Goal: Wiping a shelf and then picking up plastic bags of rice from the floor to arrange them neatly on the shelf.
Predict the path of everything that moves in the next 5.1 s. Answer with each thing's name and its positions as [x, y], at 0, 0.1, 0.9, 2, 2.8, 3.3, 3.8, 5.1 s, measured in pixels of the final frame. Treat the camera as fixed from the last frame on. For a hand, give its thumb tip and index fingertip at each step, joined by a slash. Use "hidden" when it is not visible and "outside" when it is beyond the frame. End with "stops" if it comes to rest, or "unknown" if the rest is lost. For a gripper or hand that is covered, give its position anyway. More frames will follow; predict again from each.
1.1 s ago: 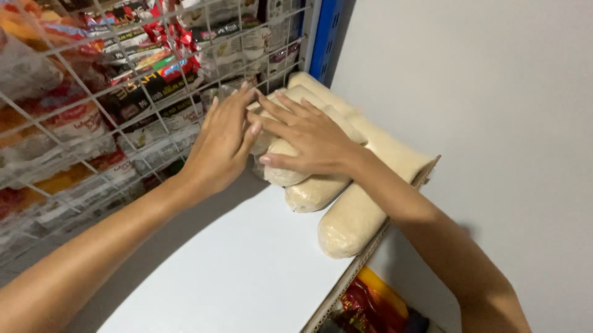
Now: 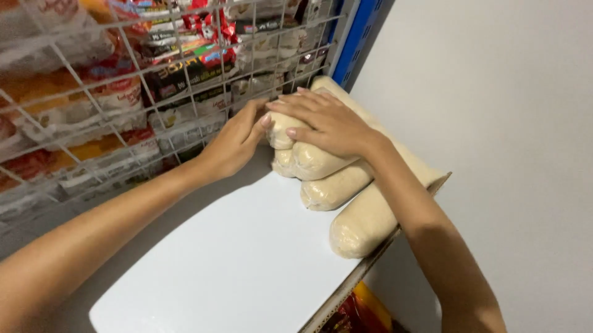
left hand: [271, 113]/[273, 102] [267, 111]/[268, 100] [304, 119]/[298, 105] [378, 133]/[350, 92] [366, 138]/[336, 102] [367, 136]/[335, 102] [364, 135]/[333, 101] [337, 256]/[385, 225]
right hand: [285, 131]/[269, 107] [283, 132]/[269, 107] [309, 82]/[285, 87] [386, 119]/[361, 111] [338, 95]/[317, 91] [354, 111]/[337, 102] [389, 147]/[373, 128] [404, 155]/[393, 137]

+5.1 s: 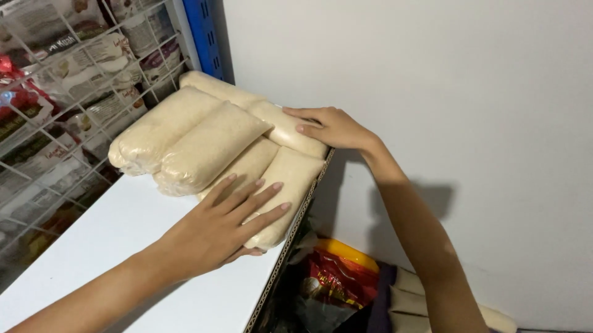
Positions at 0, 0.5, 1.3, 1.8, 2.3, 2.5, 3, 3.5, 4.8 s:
plastic bag of rice: [167, 127] [167, 127] [167, 127] [167, 127] [167, 127] [162, 130] [171, 131] [193, 79] [184, 47]
left hand: [262, 252]/[288, 205] [274, 242]/[288, 206] [187, 195]/[184, 167] [154, 191]/[143, 158] [97, 168]/[86, 141] [91, 170]/[85, 148] [108, 168]/[107, 151] [116, 168]/[124, 156] [196, 97]/[151, 81]
right hand: [297, 123]/[283, 109] [301, 128]/[286, 108] [220, 125]/[212, 112] [195, 131]/[185, 111] [151, 162]/[120, 131] [140, 173]/[102, 139] [149, 168]/[131, 156] [151, 53]/[156, 59] outside/[146, 13]

